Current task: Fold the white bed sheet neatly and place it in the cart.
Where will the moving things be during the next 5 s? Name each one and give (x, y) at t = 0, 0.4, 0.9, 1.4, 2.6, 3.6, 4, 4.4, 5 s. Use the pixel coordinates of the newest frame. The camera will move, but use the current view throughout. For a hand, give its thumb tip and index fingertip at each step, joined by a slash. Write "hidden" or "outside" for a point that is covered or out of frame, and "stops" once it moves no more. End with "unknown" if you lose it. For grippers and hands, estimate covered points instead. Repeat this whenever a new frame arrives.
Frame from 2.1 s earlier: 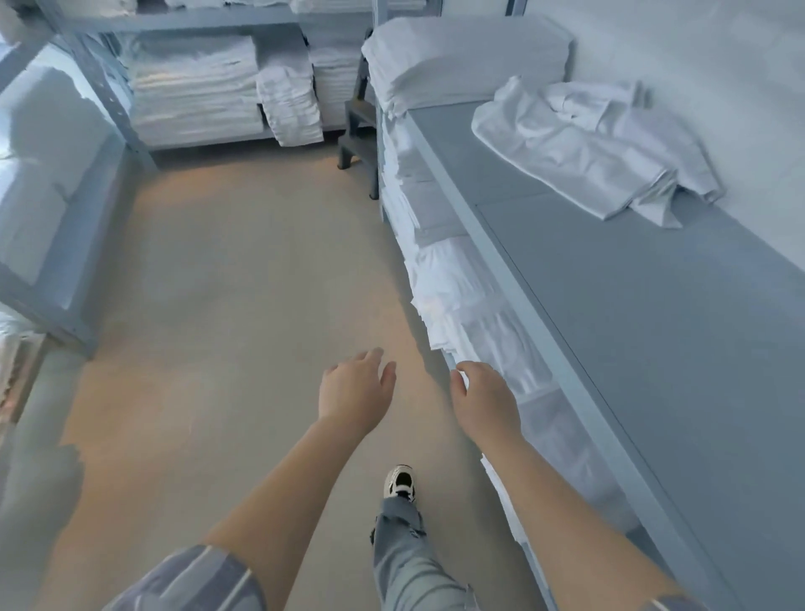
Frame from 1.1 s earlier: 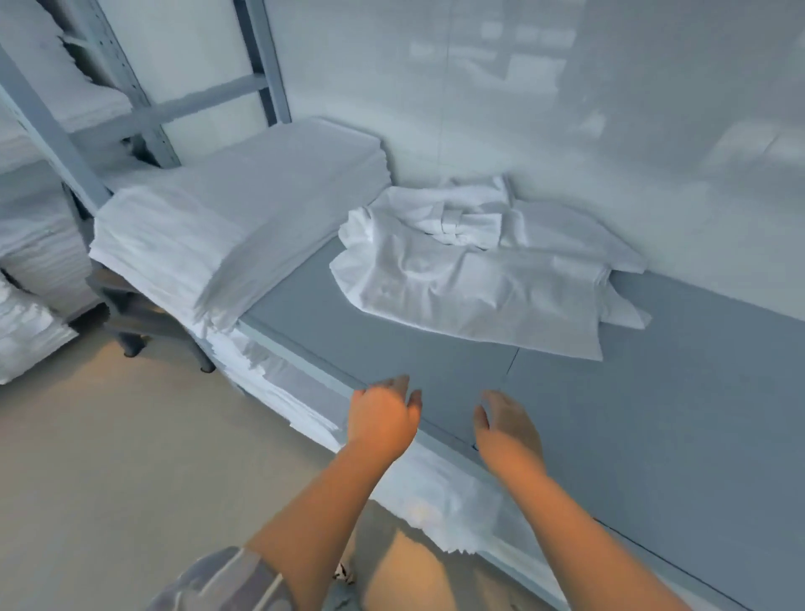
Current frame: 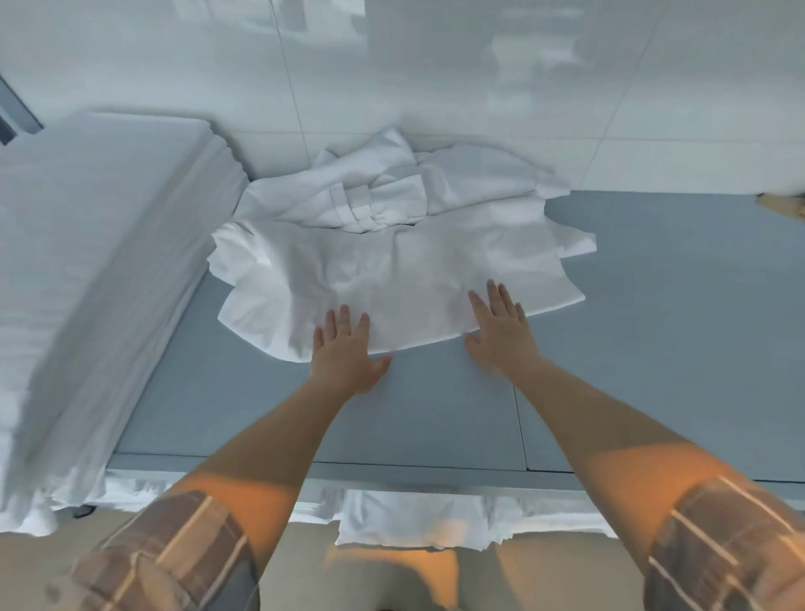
white bed sheet: (400, 283) (408, 290) (445, 346) (501, 368) (565, 402) (591, 407) (591, 413) (574, 417) (562, 414)
left hand: (387, 350)/(362, 310) (387, 359)/(368, 322) (419, 443)/(405, 394) (530, 492)/(508, 437) (591, 444)/(577, 387) (589, 451)/(554, 399) (565, 367)/(557, 340) (565, 364)/(554, 330) (573, 373)/(554, 336)
right hand: (470, 329)/(475, 290) (471, 343)/(481, 309) (525, 449)/(542, 403) (644, 507)/(651, 458) (713, 425)/(741, 395) (668, 411)/(677, 363) (687, 425)/(690, 374) (711, 383)/(752, 354) outside

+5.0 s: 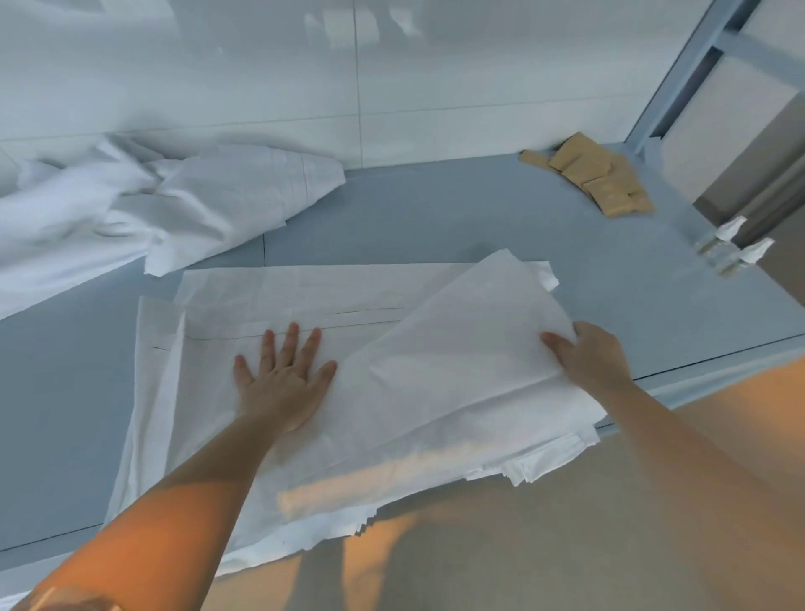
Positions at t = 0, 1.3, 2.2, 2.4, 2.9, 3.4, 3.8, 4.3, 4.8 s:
white bed sheet: (358, 397) (385, 388) (356, 400) (343, 412) (332, 452) (321, 450) (339, 418) (341, 394) (375, 390)
left hand: (328, 361)/(314, 327) (190, 410)/(151, 385) (161, 464)/(164, 430) (147, 533)/(116, 526) (140, 562)/(144, 572) (13, 597)/(31, 607) (217, 419)/(181, 390) (227, 379)/(183, 354) (250, 370)/(210, 347)
right hand: (544, 331)/(563, 348) (313, 347)/(321, 302) (210, 383)/(222, 339) (205, 398)/(216, 348) (199, 429)/(205, 375) (206, 404)/(216, 352) (227, 367)/(220, 334) (271, 274)/(270, 250) (353, 362)/(349, 322)

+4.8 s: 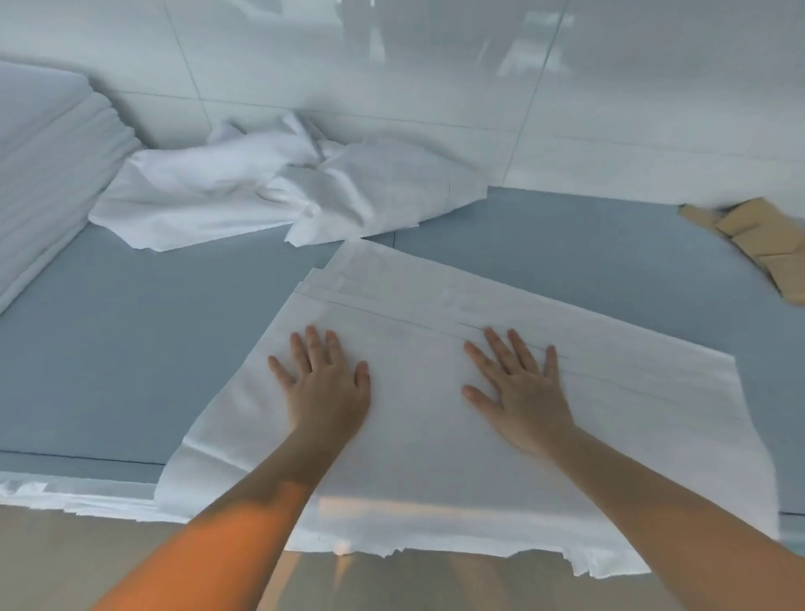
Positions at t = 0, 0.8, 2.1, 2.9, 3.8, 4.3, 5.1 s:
white bed sheet: (484, 422) (514, 416) (575, 399) (562, 354) (573, 372) (584, 389) (590, 383)
left hand: (363, 360)/(330, 326) (542, 374)/(493, 322) (600, 371)/(572, 319) (582, 304)/(565, 267) (532, 300)/(512, 266) (449, 319)/(418, 291) (570, 346)/(541, 300)
right hand: (468, 384)/(470, 341) (587, 346)/(583, 313) (641, 383)/(643, 344) (711, 280)/(730, 269) (589, 313)/(586, 286) (595, 332)/(592, 300) (598, 319)/(600, 289)

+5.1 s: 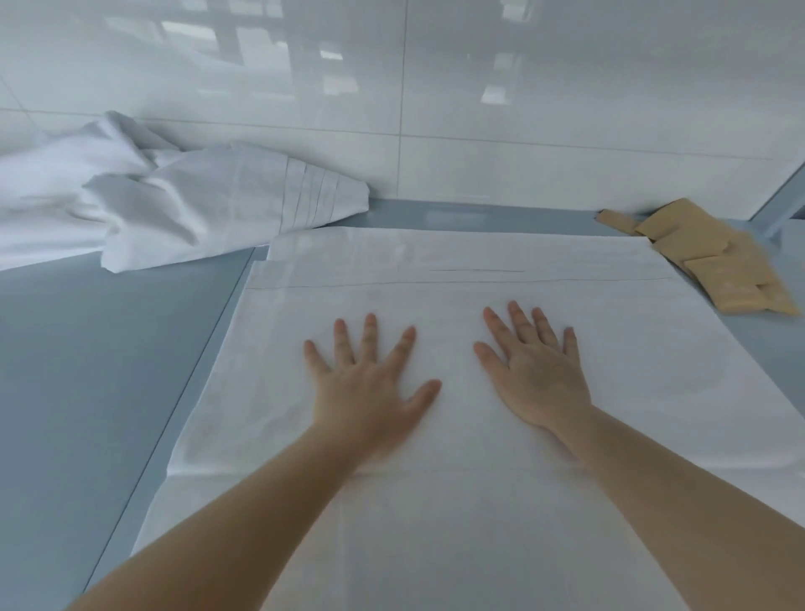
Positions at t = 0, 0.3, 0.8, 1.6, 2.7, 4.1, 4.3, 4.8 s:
white bed sheet: (472, 428) (466, 426) (468, 430) (450, 428) (487, 440) (482, 420) (478, 399) (489, 404)
left hand: (434, 381)/(407, 322) (431, 355)/(404, 303) (456, 410)/(437, 357) (374, 397)/(352, 339) (428, 539)/(408, 446) (487, 526)/(471, 442) (477, 467)/(458, 395) (283, 486)/(270, 422)
right hand: (481, 343)/(488, 305) (483, 357)/(485, 318) (531, 393)/(534, 345) (657, 404)/(676, 368) (505, 532)/(510, 457) (509, 466)/(514, 403) (503, 420)/(507, 373) (725, 508)/(733, 455)

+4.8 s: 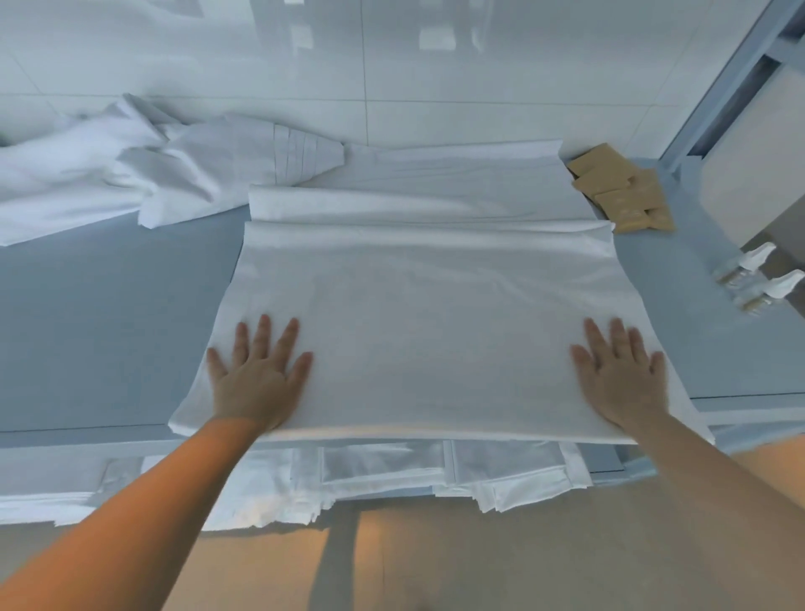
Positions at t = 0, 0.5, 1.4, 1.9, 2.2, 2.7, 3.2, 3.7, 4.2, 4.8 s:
white bed sheet: (434, 296) (431, 299) (427, 300) (431, 304) (436, 300) (445, 313) (470, 408) outside outside outside
left hand: (303, 352)/(289, 318) (369, 431)/(353, 368) (331, 430)/(358, 373) (180, 453)/(175, 395) (298, 439)/(314, 379) (276, 490)/(322, 427) outside outside outside unknown
right hand: (582, 348)/(596, 320) (473, 388)/(474, 349) (471, 424)/(464, 387) (655, 434)/(669, 391) (562, 447)/(543, 393) (643, 499)/(601, 435) (772, 610)/(705, 532) outside outside outside

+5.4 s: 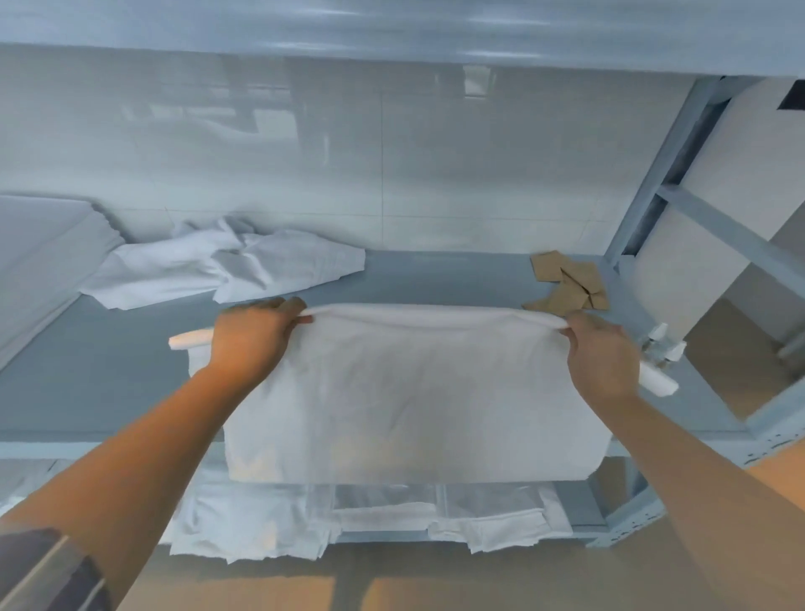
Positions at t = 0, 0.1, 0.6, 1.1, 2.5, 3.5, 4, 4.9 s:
white bed sheet: (421, 391) (419, 378) (408, 395) (392, 399) (345, 397) (345, 400) (351, 396) (367, 377)
left hand: (301, 314)/(288, 318) (302, 297)/(289, 299) (334, 314)/(326, 319) (314, 324)/(302, 330) (286, 335)/(290, 327) (391, 358)/(378, 336) (400, 346)/(381, 327) (359, 353)/(348, 334)
right hand: (580, 335)/(575, 329) (566, 312)/(564, 308) (489, 318)/(494, 319) (468, 322)/(476, 325) (293, 329)/(290, 319) (416, 343)/(417, 325) (418, 350)/(417, 332) (436, 343)/(435, 326)

